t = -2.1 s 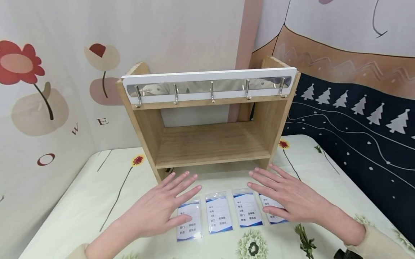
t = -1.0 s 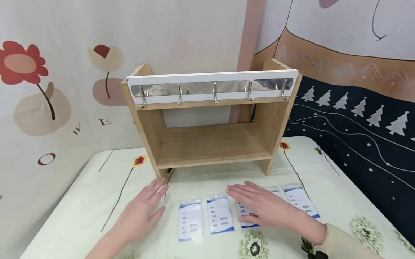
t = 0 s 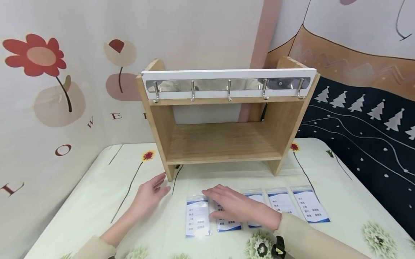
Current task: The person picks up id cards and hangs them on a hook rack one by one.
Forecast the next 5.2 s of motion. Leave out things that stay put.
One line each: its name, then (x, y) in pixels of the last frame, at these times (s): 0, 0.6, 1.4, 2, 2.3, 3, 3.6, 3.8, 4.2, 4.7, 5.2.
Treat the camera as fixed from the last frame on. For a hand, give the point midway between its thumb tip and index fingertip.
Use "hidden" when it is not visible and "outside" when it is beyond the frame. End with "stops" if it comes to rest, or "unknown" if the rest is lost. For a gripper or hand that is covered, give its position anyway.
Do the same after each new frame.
blue and white ID card in clear sleeve: (198, 217) (198, 217) (198, 217) (198, 215) (199, 208) (201, 193) (202, 183) (202, 181) (201, 174) (198, 161) (195, 149)
left hand: (161, 180) (164, 176) (162, 173) stops
right hand: (200, 204) (198, 202) (197, 204) (198, 202) (198, 194) (199, 178) (199, 170) (199, 167) (199, 162) (197, 150) (196, 138)

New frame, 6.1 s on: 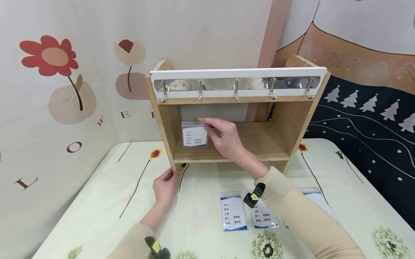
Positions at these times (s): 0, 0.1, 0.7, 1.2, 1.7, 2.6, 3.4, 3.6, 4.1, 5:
blue and white ID card in clear sleeve: (195, 135) (193, 134) (185, 131) (179, 128) (174, 126) (168, 119) stops
right hand: (196, 124) (195, 123) (186, 119) (179, 116) (172, 113) (166, 106) (164, 103) (163, 103) (164, 102) (174, 109)

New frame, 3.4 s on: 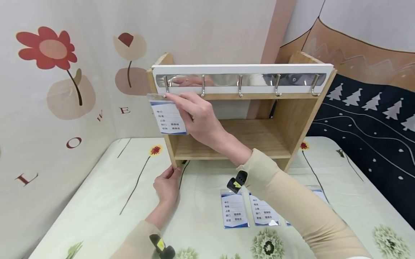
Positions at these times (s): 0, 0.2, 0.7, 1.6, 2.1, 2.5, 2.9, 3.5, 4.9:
right hand: (166, 99) (165, 99) (165, 98) (176, 106) (204, 142) (221, 170) (230, 183) (232, 190) (231, 191)

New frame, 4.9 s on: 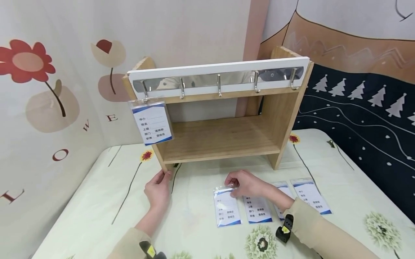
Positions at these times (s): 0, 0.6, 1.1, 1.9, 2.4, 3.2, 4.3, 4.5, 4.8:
blue and white ID card in clear sleeve: (227, 206) (224, 193) (222, 187) (217, 174) (212, 162) (205, 143) (190, 123) (186, 121) (183, 117)
right hand: (223, 191) (220, 177) (219, 173) (216, 163) (212, 151) (205, 131) (191, 110) (188, 106) (183, 101)

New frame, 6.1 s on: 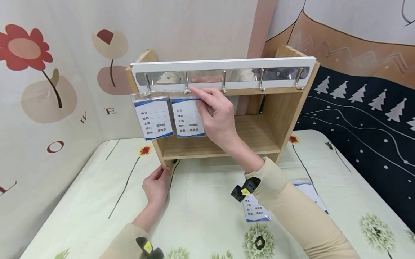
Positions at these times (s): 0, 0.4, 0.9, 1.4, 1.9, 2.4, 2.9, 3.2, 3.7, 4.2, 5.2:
right hand: (189, 93) (190, 94) (201, 106) (218, 134) (234, 154) (246, 165) (254, 174) (254, 182) (252, 188) (249, 188) (248, 188)

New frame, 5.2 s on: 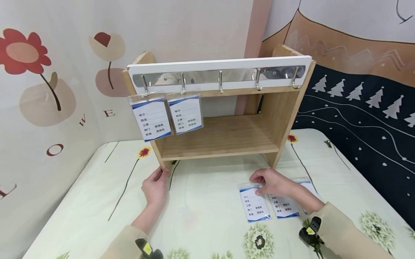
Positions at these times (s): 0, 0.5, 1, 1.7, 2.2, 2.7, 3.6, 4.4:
blue and white ID card in clear sleeve: (255, 202) (255, 202) (255, 201) (251, 189) (247, 183) (245, 175) (243, 165) (240, 155)
right hand: (247, 188) (247, 188) (246, 186) (246, 173) (244, 167) (242, 159) (241, 149) (239, 139)

